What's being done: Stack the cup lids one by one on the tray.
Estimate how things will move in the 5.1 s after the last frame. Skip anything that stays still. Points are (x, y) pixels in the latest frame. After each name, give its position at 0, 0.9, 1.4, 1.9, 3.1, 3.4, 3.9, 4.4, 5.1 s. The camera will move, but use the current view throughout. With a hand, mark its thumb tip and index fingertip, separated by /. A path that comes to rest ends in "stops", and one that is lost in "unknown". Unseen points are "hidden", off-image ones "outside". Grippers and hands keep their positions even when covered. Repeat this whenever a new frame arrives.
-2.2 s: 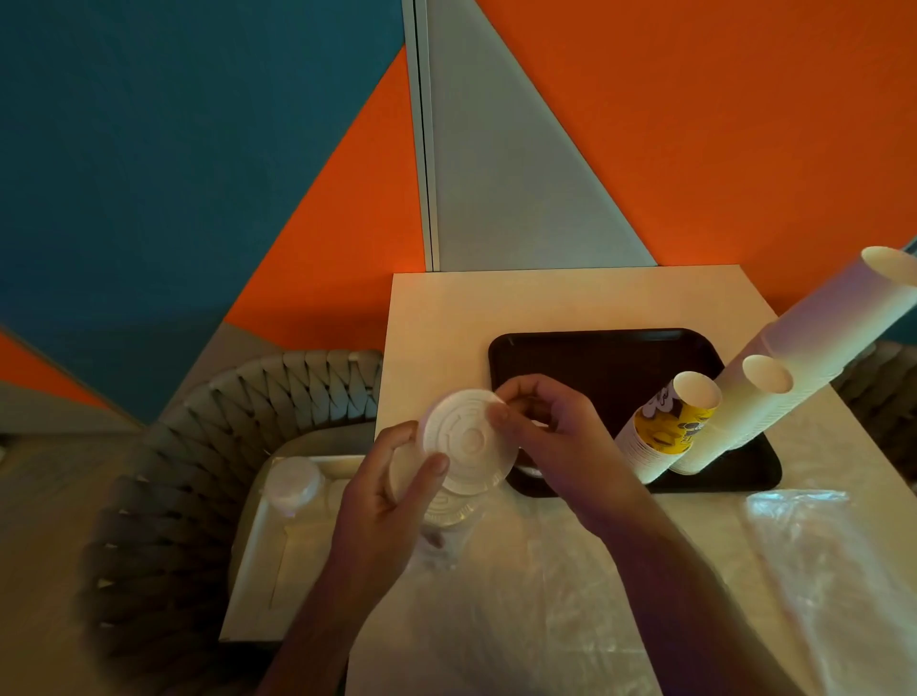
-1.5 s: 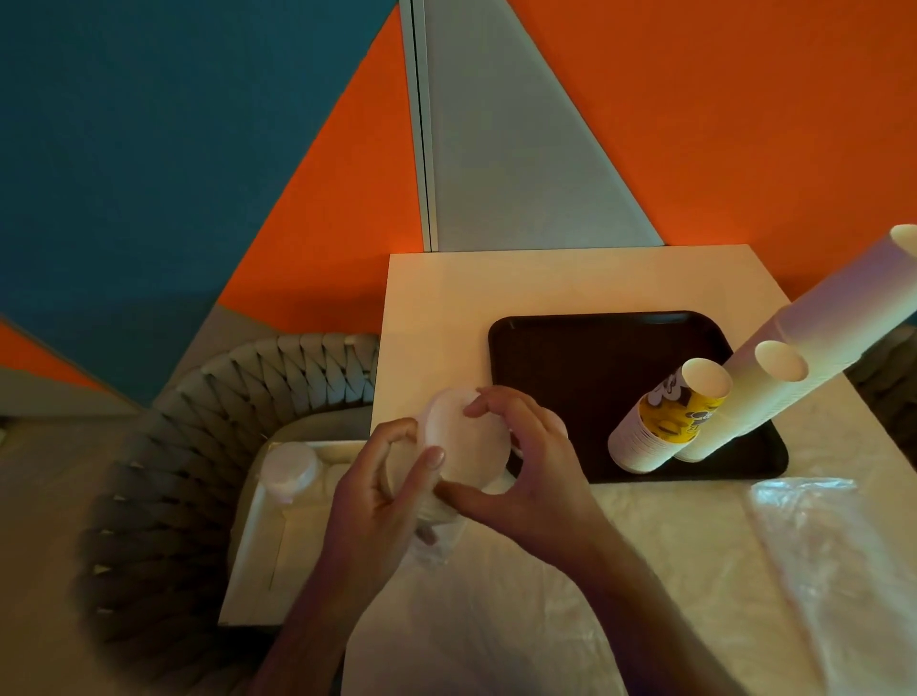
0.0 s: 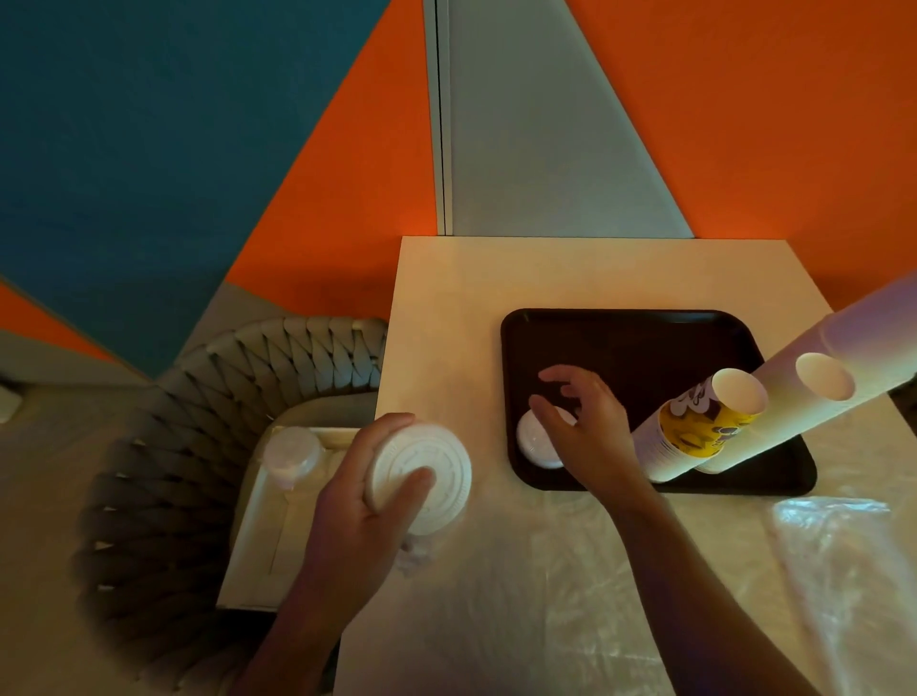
clear plastic sleeve of white lids: (418, 482) (426, 503) (411, 534) (412, 536) (434, 493) (435, 490) (429, 486) (435, 501) (423, 509)
white cup lid: hidden (427, 483) (428, 505) (446, 455) (545, 432) (543, 434) (535, 436) hidden hidden
left hand: (425, 471)/(411, 420) (437, 473)/(427, 425) (432, 509)/(425, 454) (414, 473)/(422, 473) (442, 490)/(424, 475) (447, 488)/(425, 469) (445, 481)/(424, 423) (451, 477)/(429, 427) (424, 474)/(424, 452)
right hand: (533, 398)/(540, 373) (446, 452)/(445, 426) (453, 455)/(464, 452) (450, 456)/(486, 395) (526, 454)/(553, 415) (525, 465)/(551, 420) (499, 411)/(499, 397) (463, 451)/(462, 431) (444, 544)/(444, 440)

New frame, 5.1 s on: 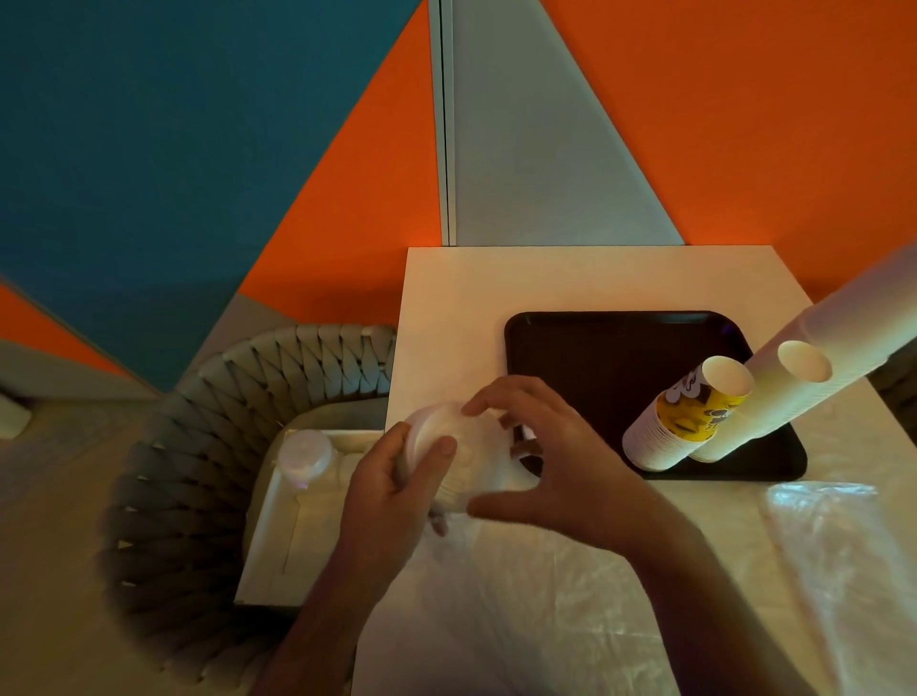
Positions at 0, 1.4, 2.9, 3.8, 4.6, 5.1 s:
clear plastic sleeve of white lids: (447, 476) (443, 458) (434, 453) (437, 456) (447, 458) (450, 441)
white cup lid: (461, 453) (475, 433) (548, 423) (561, 417) hidden hidden
white cup lid: hidden hidden hidden (472, 440) (482, 437) (522, 404)
left hand: (448, 444)/(446, 428) (453, 448)/(459, 453) (415, 456)/(425, 452) (465, 456)/(459, 476) (474, 454)/(495, 458) (439, 450)/(458, 459)
right hand: (466, 509)/(463, 416) (473, 448)/(487, 404) (533, 451)/(552, 408) (457, 485)/(466, 417) (467, 460)/(482, 412) (504, 420)/(522, 387)

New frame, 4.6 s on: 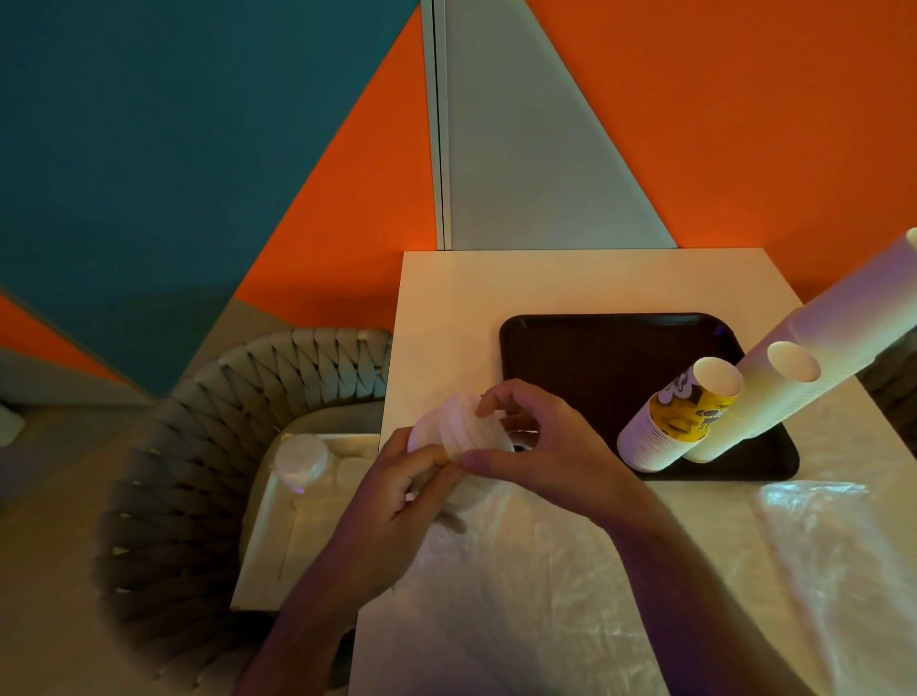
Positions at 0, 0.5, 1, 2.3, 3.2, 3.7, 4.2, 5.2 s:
clear plastic sleeve of white lids: (441, 459) (445, 443) (432, 452) (434, 450) (448, 461) (444, 463) (441, 464) (445, 481)
white cup lid: (476, 438) (516, 406) (546, 421) (555, 413) hidden hidden hidden hidden
white cup lid: hidden hidden hidden (459, 432) (548, 405) (547, 425) (549, 426) (559, 412)
left hand: (468, 455)/(489, 459) (434, 452)/(453, 460) (409, 464)/(428, 464) (441, 454)/(460, 448) (439, 467)/(457, 457) (435, 471)/(453, 458) (431, 470)/(416, 411) (442, 469)/(436, 420)
right hand: (461, 461)/(476, 414) (498, 421)/(517, 389) (530, 441)/(550, 406) (454, 452)/(467, 424) (528, 434)/(550, 397) (534, 453)/(554, 416) (533, 460)/(556, 420) (478, 439)/(487, 433)

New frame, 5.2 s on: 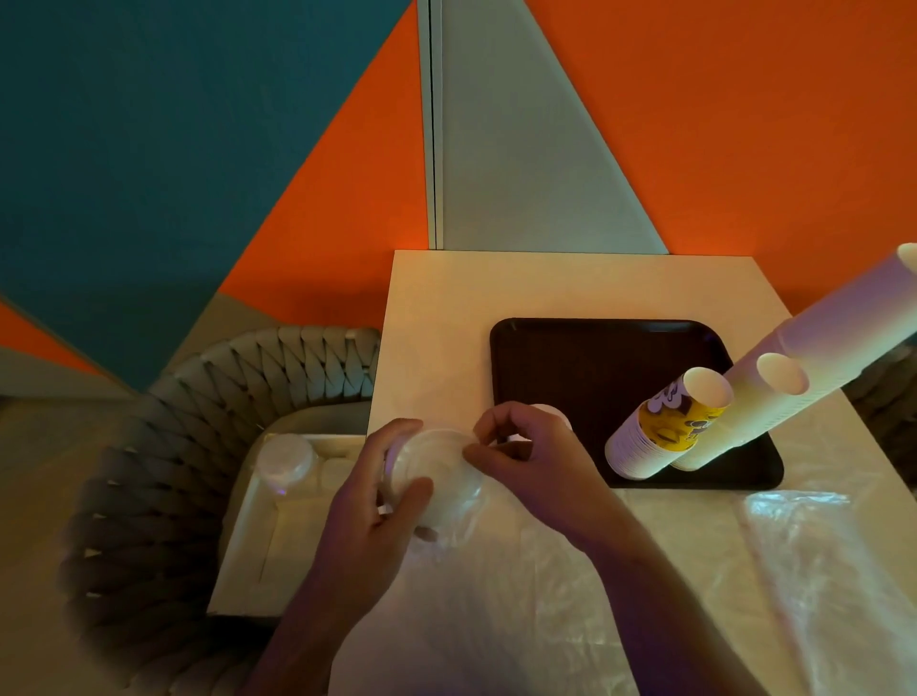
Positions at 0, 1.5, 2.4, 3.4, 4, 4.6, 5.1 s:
clear plastic sleeve of white lids: (430, 491) (436, 493) (436, 476) (448, 473) (444, 481) (442, 494) (447, 493)
white cup lid: (436, 474) (474, 460) (537, 425) (549, 425) stops
white cup lid: hidden hidden hidden (453, 459) (449, 469) (447, 480) (465, 463)
left hand: (427, 478)/(422, 427) (448, 458)/(439, 465) (421, 467)/(442, 456) (445, 460)/(435, 411) (439, 469)/(431, 419) (439, 476)/(438, 421) (436, 466)/(435, 477)
right hand: (465, 448)/(474, 442) (478, 452)/(492, 423) (520, 454)/(544, 414) (478, 446)/(475, 423) (471, 449)/(475, 424) (468, 473)/(484, 463) (480, 440)/(505, 424)

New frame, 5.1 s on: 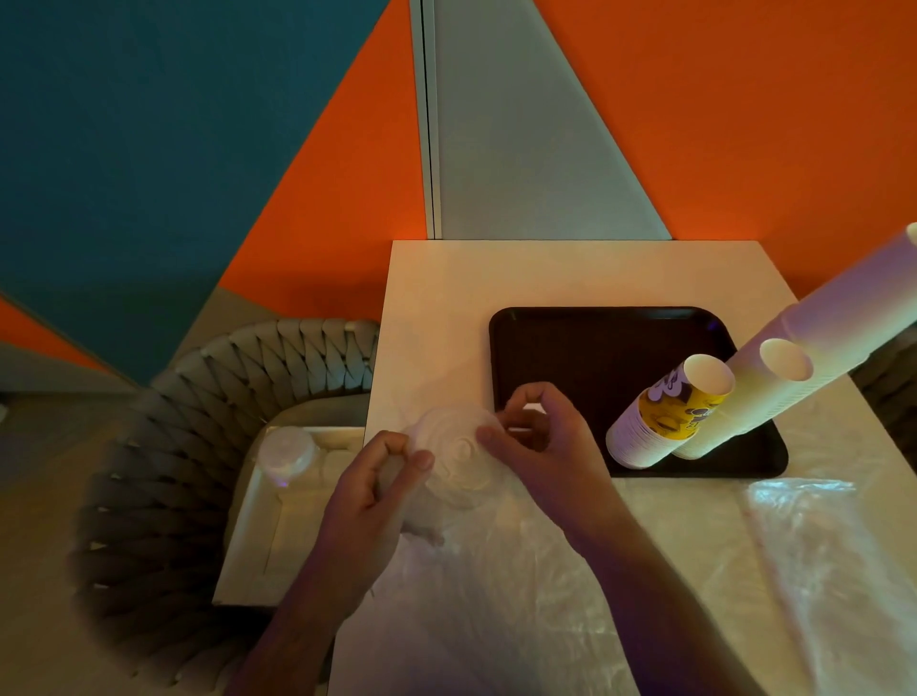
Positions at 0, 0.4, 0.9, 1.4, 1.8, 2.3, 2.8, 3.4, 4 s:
clear plastic sleeve of white lids: (441, 484) (432, 481) (428, 465) (423, 469) (423, 471) (433, 473) (438, 489) (427, 482) (424, 481)
white cup lid: (458, 453) (463, 449) (543, 398) (537, 421) (538, 423) (544, 418) (544, 418) (544, 418) hidden
white cup lid: hidden hidden hidden hidden hidden (437, 460) (447, 477) (459, 451) (522, 412)
left hand: (429, 457)/(429, 468) (439, 463)/(443, 460) (427, 464)/(417, 420) (420, 467)/(409, 420) (422, 469)/(409, 418) (435, 466)/(420, 414) (444, 480)/(429, 437) (437, 474)/(437, 499) (434, 471)/(428, 456)
right hand: (475, 431)/(500, 414) (437, 498)/(466, 428) (515, 430)/(545, 396) (519, 454)/(543, 422) (518, 464)/(544, 423) (468, 440)/(463, 422) (469, 448)/(478, 447) (448, 501)/(474, 436) (496, 447)/(529, 402)

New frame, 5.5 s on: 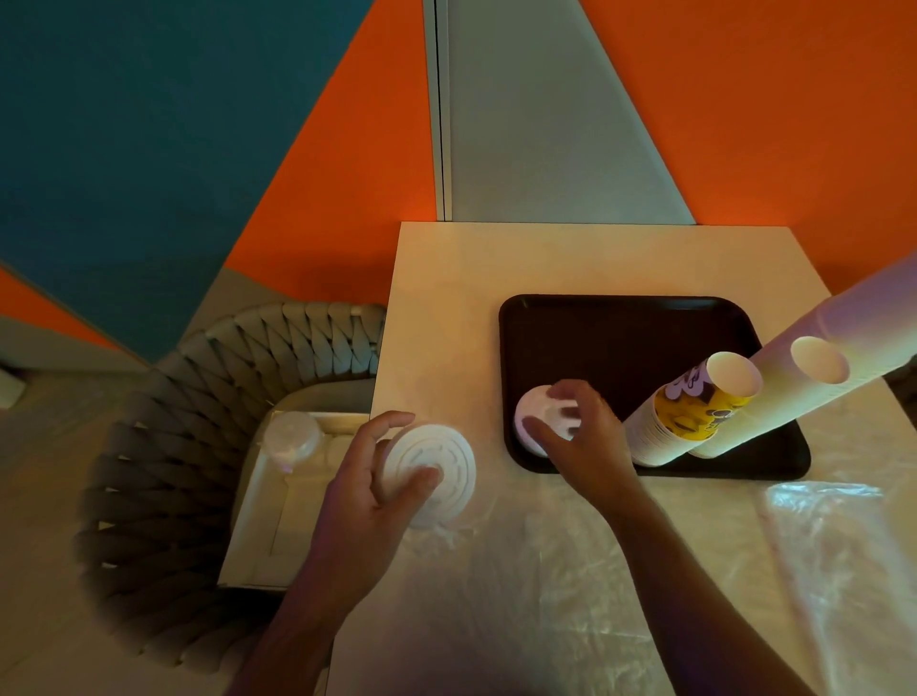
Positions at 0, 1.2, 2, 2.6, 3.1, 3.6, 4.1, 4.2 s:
clear plastic sleeve of white lids: (427, 478) (436, 494) (457, 497) (457, 494) (452, 492) (443, 495) (422, 491) (419, 496)
white cup lid: (428, 474) (455, 442) (553, 400) (545, 416) (540, 370) (532, 317) stops
stack of white cup lids: hidden (547, 430) (547, 430) (542, 423) (539, 368) (530, 312) stops
left hand: (442, 467)/(411, 417) (433, 458)/(433, 465) (424, 474)/(426, 470) (424, 474)/(430, 471) (422, 473)/(426, 467) (408, 478)/(414, 474) (380, 464)/(399, 433) (368, 467)/(381, 452)
right hand: (524, 423)/(546, 397) (430, 506)/(455, 428) (526, 426)/(557, 389) (531, 453)/(551, 410) (526, 403)/(545, 364) (531, 348)/(538, 312) (530, 353)/(545, 300) (538, 350)/(553, 298)

